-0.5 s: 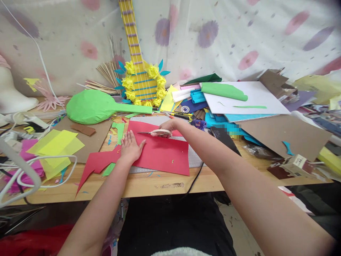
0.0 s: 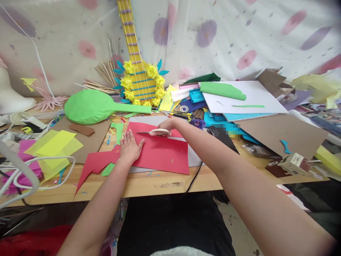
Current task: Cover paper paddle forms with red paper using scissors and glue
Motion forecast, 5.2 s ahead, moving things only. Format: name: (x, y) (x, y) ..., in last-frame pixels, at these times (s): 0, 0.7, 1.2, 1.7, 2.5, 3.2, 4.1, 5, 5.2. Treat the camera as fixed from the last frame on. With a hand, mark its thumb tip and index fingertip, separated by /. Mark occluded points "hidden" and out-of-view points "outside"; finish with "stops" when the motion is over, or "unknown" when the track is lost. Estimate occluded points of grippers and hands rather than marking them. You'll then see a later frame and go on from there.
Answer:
white-handled scissors: (156, 132) (155, 132) (154, 133) (154, 133) (153, 133) (163, 133) (178, 132) (181, 135) (180, 128)
large red paper sheet: (159, 149) (158, 147) (158, 148) (157, 148) (157, 148) (159, 147) (150, 140) (122, 111) (116, 103)
left hand: (143, 139)/(129, 131) (141, 138)/(128, 129) (134, 140)/(124, 125) (135, 141)/(126, 130) (136, 140)/(126, 130) (134, 139)/(121, 126) (133, 126)/(132, 121) unknown

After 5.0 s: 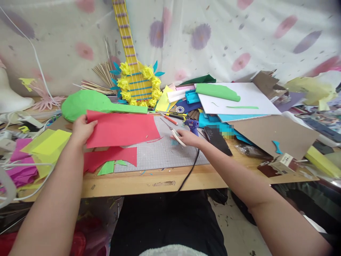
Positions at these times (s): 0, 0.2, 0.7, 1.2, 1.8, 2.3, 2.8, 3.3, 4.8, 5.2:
white-handled scissors: (175, 135) (173, 128) (172, 111) (176, 90) (167, 128) (171, 131) (173, 134) (175, 134) (172, 134) (171, 134)
large red paper sheet: (118, 111) (111, 104) (151, 111) (140, 106) (119, 118) (121, 121) (122, 122) (126, 122) stops
right hand: (169, 136)/(176, 139) (161, 130)/(166, 134) (165, 119)/(166, 112) (167, 100)/(172, 97) (160, 126)/(165, 133) (166, 128)/(168, 139) (166, 132)/(172, 143) (168, 132)/(173, 143) (164, 133)/(171, 141) (165, 133)/(172, 141)

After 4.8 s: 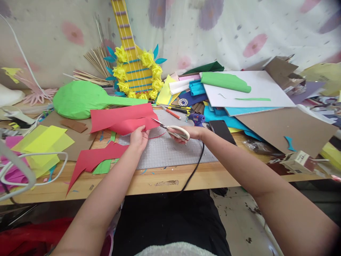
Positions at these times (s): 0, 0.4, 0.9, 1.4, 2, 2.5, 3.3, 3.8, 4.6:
white-handled scissors: (175, 131) (174, 131) (174, 130) (172, 129) (171, 129) (172, 127) (171, 125) (171, 126) (168, 109)
large red paper sheet: (124, 118) (124, 118) (124, 118) (126, 118) (126, 119) (126, 119) (124, 119) (124, 120) (135, 117)
left hand: (145, 126)/(142, 118) (145, 126)/(142, 119) (146, 127)/(143, 122) (148, 129)/(145, 123) (147, 129)/(144, 122) (144, 127)/(142, 121) (140, 127)/(139, 124) (139, 127)/(136, 124) (147, 125)/(142, 122)
right hand: (167, 130)/(174, 138) (168, 129)/(175, 138) (167, 129)/(175, 138) (165, 127)/(171, 137) (166, 129)/(173, 136) (166, 129)/(174, 134) (165, 127)/(174, 131) (165, 128)/(175, 131) (157, 113)/(163, 112)

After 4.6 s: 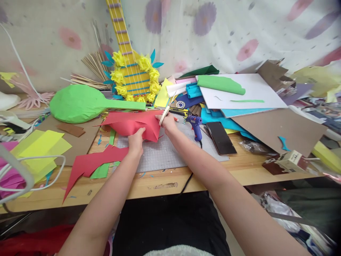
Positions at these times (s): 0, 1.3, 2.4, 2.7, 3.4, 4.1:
white-handled scissors: (166, 112) (175, 119) (174, 121) (176, 125) (179, 137) (177, 133)
large red paper sheet: (133, 120) (145, 127) (144, 102) (147, 103) (125, 91) (134, 89)
pointed red paper offcut: (133, 129) (82, 137) stops
left hand: (145, 128)/(140, 125) (133, 107)/(129, 104) (140, 127)/(135, 118) (136, 122)/(137, 123) (126, 117)/(124, 120) (132, 118)/(131, 120)
right hand: (155, 115)/(160, 115) (168, 127)/(169, 120) (165, 125)/(170, 122) unknown

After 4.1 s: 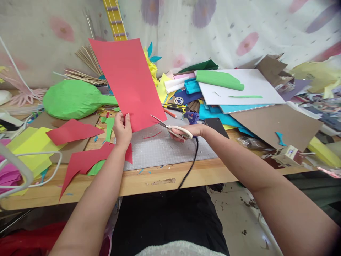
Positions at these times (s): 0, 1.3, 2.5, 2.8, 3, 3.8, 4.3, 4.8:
white-handled scissors: (175, 129) (174, 129) (176, 129) (174, 129) (173, 129) (170, 128) (170, 129) (166, 129)
large red paper sheet: (129, 84) (133, 88) (137, 88) (135, 88) (136, 86) (137, 89) stops
right hand: (168, 131)/(174, 139) (171, 133)/(176, 135) (173, 134)/(179, 134) (172, 135)/(177, 134) (170, 135)/(175, 134) (168, 134)/(174, 135) (168, 133)/(173, 135) (166, 133)/(169, 136)

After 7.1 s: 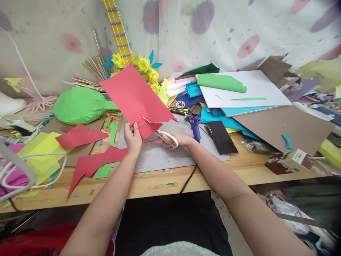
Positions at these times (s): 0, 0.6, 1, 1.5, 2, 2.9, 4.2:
white-handled scissors: (165, 136) (164, 135) (163, 136) (163, 136) (170, 134) (173, 133) (173, 135)
large red paper sheet: (136, 100) (136, 102) (133, 102) (133, 115) (136, 122) (141, 123) (142, 124)
left hand: (136, 122)/(135, 126) (135, 123)/(135, 125) (134, 123)/(135, 125) (136, 123)/(135, 126) (140, 124)/(135, 123) (146, 125)/(139, 123) (140, 127)/(136, 124)
right hand: (161, 136)/(162, 142) (160, 136)/(162, 142) (160, 137)/(162, 142) (159, 135)/(162, 142) (163, 132)/(168, 141) (166, 132)/(169, 140) (166, 133)/(171, 143)

